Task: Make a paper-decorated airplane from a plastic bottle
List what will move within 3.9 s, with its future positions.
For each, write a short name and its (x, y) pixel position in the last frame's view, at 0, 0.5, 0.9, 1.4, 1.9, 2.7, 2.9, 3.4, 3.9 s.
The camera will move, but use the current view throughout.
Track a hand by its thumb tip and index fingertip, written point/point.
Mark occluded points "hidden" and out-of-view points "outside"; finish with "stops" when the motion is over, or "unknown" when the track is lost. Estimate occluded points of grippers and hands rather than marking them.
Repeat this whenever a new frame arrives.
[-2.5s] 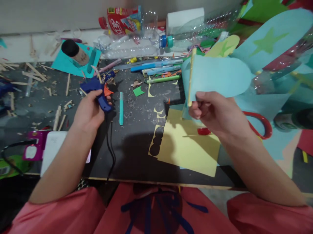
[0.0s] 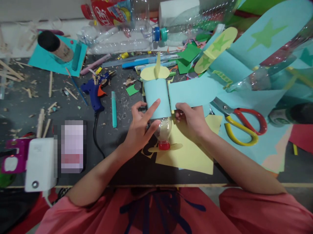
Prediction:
right hand: (174, 107)/(180, 114) (174, 107)/(179, 115) (173, 108)/(180, 115) (171, 103)/(180, 112) (168, 103)/(180, 113) stops

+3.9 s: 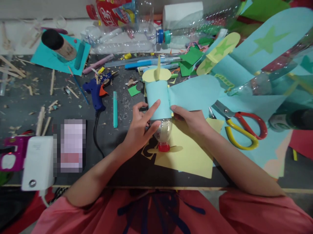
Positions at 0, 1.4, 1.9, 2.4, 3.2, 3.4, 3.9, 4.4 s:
blue hot glue gun: (95, 91) (95, 91) (95, 91) (95, 91) (95, 91) (95, 91) (92, 82) (123, 103)
light blue paper wing: (194, 94) (183, 88) stops
light blue paper wing: hidden hidden hidden (205, 132) (193, 97) (200, 91) (202, 93) (200, 94)
yellow paper sheet: (188, 151) (188, 151) (186, 159) (186, 166) stops
left hand: (160, 123)/(158, 103) (160, 126)/(156, 102) (159, 122)/(157, 101) (161, 131)/(164, 119) (177, 112)/(162, 115) (126, 98)/(120, 99) (104, 94)/(89, 90) (136, 116)/(130, 119)
right hand: (169, 107)/(179, 115) (181, 111)/(179, 103) (180, 120)/(177, 108) (203, 118)/(204, 112) (166, 112)/(173, 124) (175, 102)/(182, 117) (177, 103)/(180, 112) (176, 100)/(186, 115)

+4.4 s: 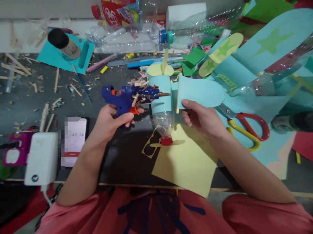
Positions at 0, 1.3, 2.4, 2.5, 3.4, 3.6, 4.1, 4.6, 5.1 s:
blue hot glue gun: (125, 99) (126, 98) (200, 104) (199, 103) (195, 107) (195, 107) (195, 108) (192, 109) (192, 108)
light blue paper wing: (202, 92) (213, 108) hidden hidden hidden hidden (217, 108) stops
long translucent glue stick: (128, 62) (128, 62) (128, 62) (128, 62) (134, 75) (135, 78) (114, 89) (104, 92) (109, 100)
left hand: (137, 114)/(132, 117) (128, 104)/(137, 110) (137, 58)/(140, 59) (138, 57)/(140, 59) (131, 82)/(130, 76) (133, 80)/(131, 81) (130, 93)/(127, 95) (148, 105)/(132, 110) (150, 104)/(151, 98)
right hand: (178, 98)/(188, 113) (205, 115)/(222, 122) (194, 126)/(188, 128) (192, 126)/(187, 130) (192, 127)/(187, 134) (191, 127)/(187, 134) stops

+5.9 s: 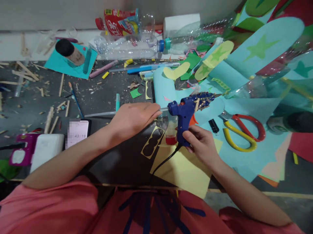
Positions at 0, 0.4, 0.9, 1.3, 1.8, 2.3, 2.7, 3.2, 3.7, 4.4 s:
blue hot glue gun: (185, 112) (180, 113) (180, 114) (178, 113) (148, 106) (125, 110) (131, 112) (128, 111) (127, 111) (135, 118)
light blue paper wing: (209, 109) (209, 109) (209, 109) (209, 109) (209, 109) (209, 109) (193, 110) (202, 113) (209, 96) (195, 104)
long translucent glue stick: (117, 114) (112, 118) (110, 121) (105, 122) (79, 118) (91, 120) (94, 125) (91, 125) (92, 120) (90, 114)
left hand: (160, 112)/(152, 115) (158, 115)/(151, 124) (154, 113)/(151, 118) (154, 112)/(152, 117) (162, 123)/(162, 123) (135, 118)/(139, 115) (139, 116)/(143, 120) (136, 116)/(141, 120) (134, 116)/(138, 122) (143, 126)/(138, 135)
right hand: (180, 130)/(183, 139) (172, 134)/(182, 143) (174, 133)/(182, 145) (170, 133)/(178, 144) (145, 127)/(148, 136) (199, 118)/(204, 119) (193, 118)/(203, 116) (205, 123)/(211, 122) (194, 103)/(200, 112) (179, 111)/(189, 126)

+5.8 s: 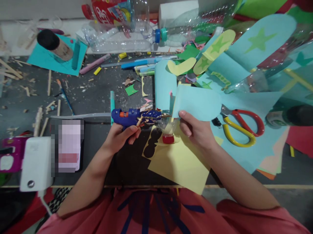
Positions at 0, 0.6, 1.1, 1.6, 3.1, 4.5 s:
blue hot glue gun: (131, 117) (130, 116) (128, 116) (127, 115) (120, 113) (98, 100)
light blue paper wing: (198, 103) (196, 104) (195, 106) (195, 105) (189, 109) (192, 106)
long translucent glue stick: (81, 116) (81, 116) (80, 116) (79, 116) (73, 118) (43, 113)
left hand: (139, 124)/(136, 135) (138, 124)/(133, 134) (138, 123)/(133, 132) (136, 122)/(132, 134) (131, 119)/(126, 135) (109, 103)/(105, 109)
right hand: (177, 109)/(192, 131) (175, 113)/(191, 134) (174, 113)/(192, 135) (173, 115)/(193, 136) (169, 119)/(192, 138) (172, 120)/(192, 137)

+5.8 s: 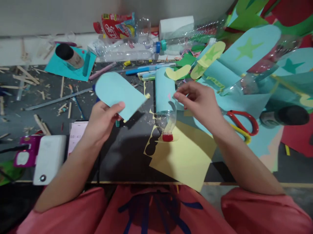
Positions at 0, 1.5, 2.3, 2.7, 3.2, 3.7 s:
paper-wrapped bottle airplane body with red cap: (166, 98) (157, 99) stops
light blue paper wing: (180, 104) (182, 97) (178, 96) stops
light blue paper wing: (120, 95) (125, 100) (126, 98) (127, 98) (128, 95) (128, 98)
left hand: (130, 103)/(121, 106) (138, 102)/(132, 106) (141, 102)/(136, 104) (141, 101)/(135, 105) (151, 108)/(144, 114) (142, 103)/(135, 115)
right hand: (170, 96)/(176, 99) (157, 126)/(147, 114) (156, 125)/(147, 114) (156, 125)/(147, 114) (156, 126)/(150, 112) (155, 127)/(151, 112)

